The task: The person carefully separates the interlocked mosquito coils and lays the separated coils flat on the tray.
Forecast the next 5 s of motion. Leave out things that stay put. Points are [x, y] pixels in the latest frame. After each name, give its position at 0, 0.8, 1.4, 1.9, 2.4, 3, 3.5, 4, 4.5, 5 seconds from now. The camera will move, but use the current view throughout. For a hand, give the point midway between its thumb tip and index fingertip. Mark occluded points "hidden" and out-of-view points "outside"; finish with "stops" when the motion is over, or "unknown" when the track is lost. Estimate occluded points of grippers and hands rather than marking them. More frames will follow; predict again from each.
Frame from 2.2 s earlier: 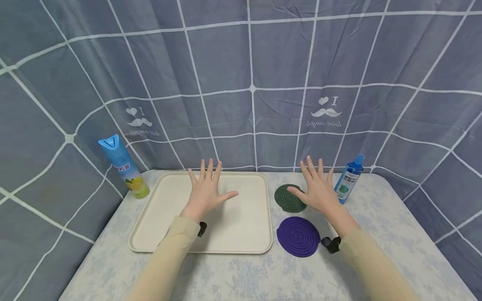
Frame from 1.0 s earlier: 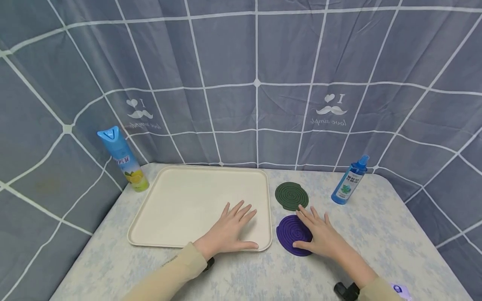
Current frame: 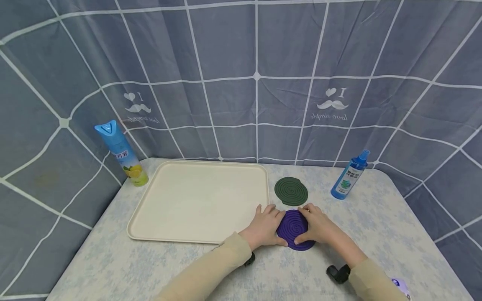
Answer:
purple mosquito coil: [294, 230] [299, 224] [271, 200] [257, 200] [256, 205] [258, 214] [256, 216] [247, 205] [252, 214] [252, 212]
purple mosquito coil: [294, 230] [299, 224] [271, 200] [257, 200] [256, 205] [259, 214] [257, 215] [247, 205] [253, 214] [254, 212]
left hand: [284, 229] [286, 219] [266, 197] [254, 196] [253, 198] [256, 210] [253, 210] [243, 199] [250, 208] [251, 206]
right hand: [294, 226] [295, 212] [276, 193] [267, 194] [270, 195] [265, 201] [262, 201] [262, 202] [261, 201] [260, 199]

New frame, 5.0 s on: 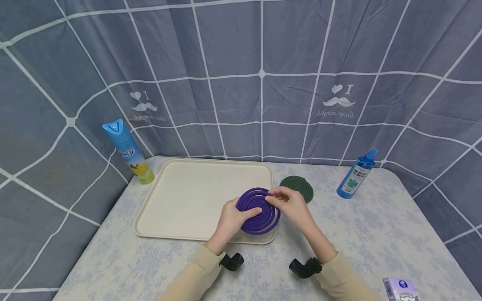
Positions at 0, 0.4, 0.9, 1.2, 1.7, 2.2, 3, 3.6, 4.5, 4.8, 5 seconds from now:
purple mosquito coil: [257, 211] [250, 202] [249, 204] [249, 204] [253, 207] [257, 208] [257, 209] [254, 205] [251, 206] [256, 209] [255, 214]
purple mosquito coil: [259, 211] [252, 202] [251, 204] [251, 204] [255, 208] [261, 209] [260, 209] [258, 205] [255, 204] [259, 207] [258, 212]
left hand: [255, 204] [247, 196] [245, 197] [244, 198] [247, 200] [254, 204] [254, 205] [251, 203] [248, 202] [246, 200] [241, 200]
right hand: [265, 197] [263, 200] [262, 207] [258, 212] [260, 214] [269, 212] [268, 207] [264, 210] [264, 209] [266, 209] [267, 212]

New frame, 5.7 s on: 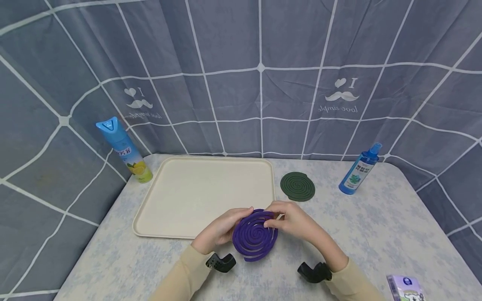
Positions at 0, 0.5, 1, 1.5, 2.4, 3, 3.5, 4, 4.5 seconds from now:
purple mosquito coil: [255, 235] [255, 231] [255, 223] [255, 214] [257, 217] [258, 216] [258, 231] [258, 222] [260, 223]
purple mosquito coil: [256, 235] [257, 231] [255, 227] [255, 220] [259, 224] [259, 220] [261, 236] [259, 227] [260, 227]
left hand: [255, 216] [253, 212] [247, 207] [243, 201] [248, 202] [246, 203] [255, 214] [248, 206] [247, 206]
right hand: [262, 223] [265, 221] [263, 219] [268, 216] [268, 215] [270, 214] [266, 228] [270, 221] [271, 219]

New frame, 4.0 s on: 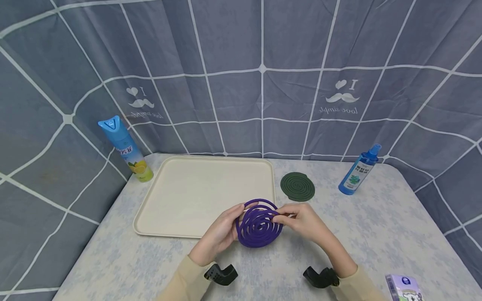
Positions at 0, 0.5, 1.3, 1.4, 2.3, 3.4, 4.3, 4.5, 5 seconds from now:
purple mosquito coil: [258, 222] [260, 222] [258, 220] [259, 222] [256, 216] [258, 225] [252, 213] [253, 215] [252, 221]
purple mosquito coil: [259, 227] [261, 226] [260, 226] [259, 227] [258, 220] [261, 230] [282, 231] [285, 231] [285, 224]
left hand: [248, 205] [247, 205] [246, 206] [248, 206] [239, 200] [249, 211] [238, 204] [238, 208] [242, 203]
right hand: [271, 221] [271, 219] [273, 223] [273, 223] [272, 221] [273, 226] [289, 215] [291, 212] [284, 203]

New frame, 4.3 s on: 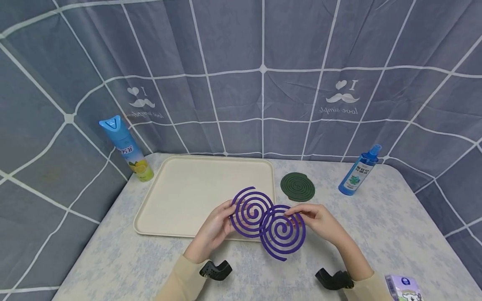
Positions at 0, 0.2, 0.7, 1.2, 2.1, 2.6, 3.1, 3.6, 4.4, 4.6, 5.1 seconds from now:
purple mosquito coil: [252, 212] [253, 215] [252, 221] [251, 219] [251, 217] [253, 218] [249, 214] [224, 205] [215, 215] stops
purple mosquito coil: [282, 231] [285, 231] [286, 224] [281, 220] [284, 215] [291, 212] [293, 204] [284, 205] [268, 206] [266, 207] [256, 213]
left hand: [238, 204] [238, 207] [243, 203] [239, 201] [231, 204] [230, 210] [224, 207] [202, 197] [199, 198] [209, 206] [215, 217]
right hand: [289, 215] [291, 212] [284, 202] [283, 201] [296, 197] [307, 200] [314, 197] [298, 194] [279, 192] [276, 193] [265, 198]

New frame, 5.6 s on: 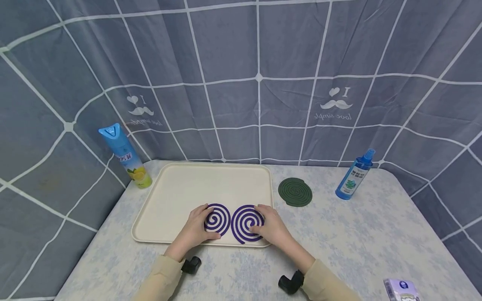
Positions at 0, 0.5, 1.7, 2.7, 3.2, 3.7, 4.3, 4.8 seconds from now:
green double mosquito coil: [295, 191] [295, 191] [295, 191] [295, 189] [292, 183] [275, 187] [266, 199] [268, 208]
left hand: [213, 223] [212, 224] [279, 183] [283, 192] [278, 179] [270, 189] [263, 198] [265, 208]
right hand: [250, 218] [249, 226] [300, 182] [302, 185] [299, 180] [281, 190] [281, 196] [280, 203]

